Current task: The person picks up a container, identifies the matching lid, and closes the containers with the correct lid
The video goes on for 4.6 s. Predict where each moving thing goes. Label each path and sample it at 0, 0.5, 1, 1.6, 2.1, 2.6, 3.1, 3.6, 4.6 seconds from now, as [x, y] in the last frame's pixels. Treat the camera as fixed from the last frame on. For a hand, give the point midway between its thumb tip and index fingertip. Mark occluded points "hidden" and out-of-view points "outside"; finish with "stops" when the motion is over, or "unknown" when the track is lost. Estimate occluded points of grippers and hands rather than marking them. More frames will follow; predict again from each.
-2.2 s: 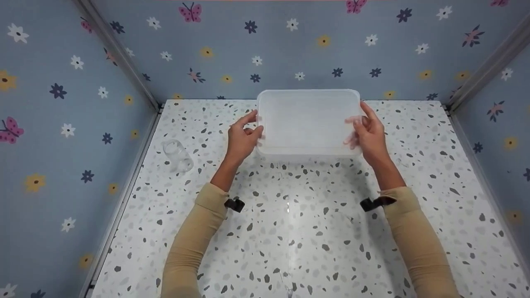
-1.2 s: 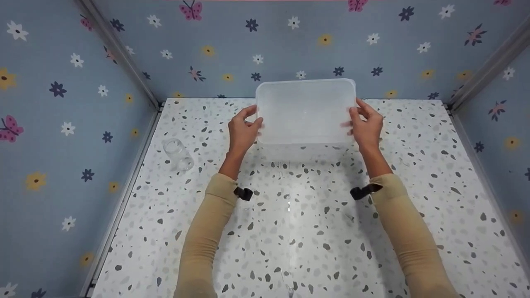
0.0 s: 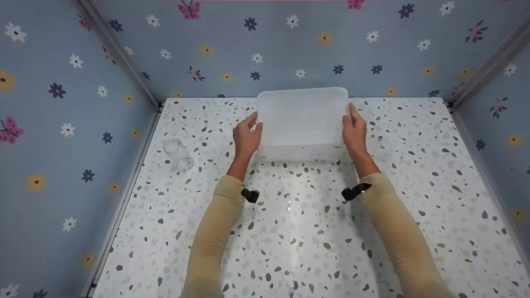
left hand: [253, 113] [254, 118] [254, 119] [254, 120] [254, 121] [254, 122] stops
right hand: [343, 105] [340, 110] [339, 112] [335, 116] [336, 116] [337, 117] [338, 116] [341, 122] [339, 123]

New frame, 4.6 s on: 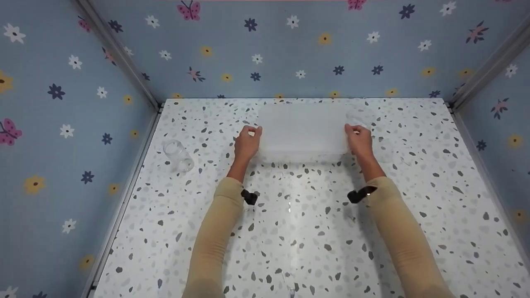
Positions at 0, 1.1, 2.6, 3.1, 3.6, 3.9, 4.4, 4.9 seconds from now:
left hand: [253, 126] [255, 123] [253, 122] [252, 120] [260, 118] [260, 119] [255, 114] [255, 110]
right hand: [339, 124] [340, 121] [338, 120] [338, 120] [331, 112] [330, 112] [332, 109] [334, 106]

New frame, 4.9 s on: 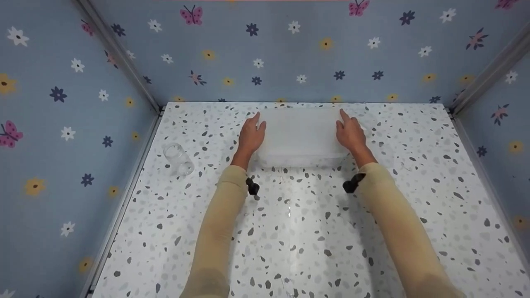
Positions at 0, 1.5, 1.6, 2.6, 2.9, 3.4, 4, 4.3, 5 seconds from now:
left hand: [256, 114] [252, 125] [253, 125] [252, 129] [249, 130] [248, 131] [258, 137] [260, 140] [262, 147]
right hand: [334, 111] [338, 120] [337, 120] [340, 126] [343, 124] [347, 125] [333, 133] [326, 142] [327, 147]

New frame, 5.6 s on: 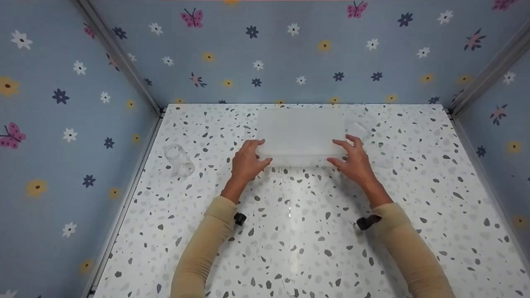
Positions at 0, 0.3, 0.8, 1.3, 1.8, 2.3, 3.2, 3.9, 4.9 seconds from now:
translucent rectangular lid: [301, 131] [301, 127] [299, 118] [299, 113] stops
translucent rectangular container: [301, 141] [300, 136] [299, 128] stops
left hand: [262, 146] [261, 141] [262, 131] [261, 125] [260, 125] [255, 127] [221, 134] [187, 137] [165, 145]
right hand: [326, 146] [324, 141] [322, 131] [321, 125] [323, 125] [339, 123] [365, 127] [386, 126] [371, 132]

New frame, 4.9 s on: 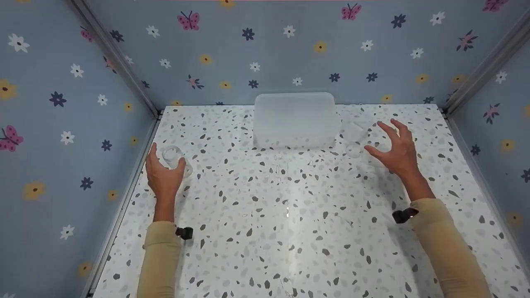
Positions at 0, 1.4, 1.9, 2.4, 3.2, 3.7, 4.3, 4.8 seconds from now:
small clear jar: [176, 161] [177, 159] [191, 150] [212, 146] [249, 142] [265, 143] [279, 155] [284, 165]
left hand: [163, 146] [173, 150] [187, 143] [210, 139] [246, 137] [262, 137] [276, 150] [281, 160]
right hand: [367, 132] [363, 137] [358, 134] [352, 130] [338, 126] [336, 125] [339, 124] [338, 130]

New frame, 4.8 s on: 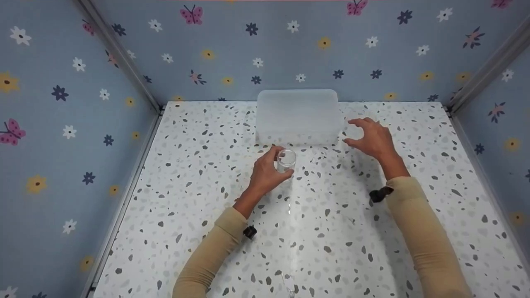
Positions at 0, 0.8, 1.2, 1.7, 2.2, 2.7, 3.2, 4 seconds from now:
small clear round lid: [356, 148] [356, 148] [356, 148] [356, 148] [354, 147] [354, 147] [358, 141] [357, 137]
left hand: [283, 157] [285, 160] [283, 161] [283, 162] [283, 163] [282, 161] [277, 155] [263, 146]
right hand: [342, 127] [341, 134] [341, 137] [342, 142] [343, 143] [342, 145] [345, 138] [343, 133]

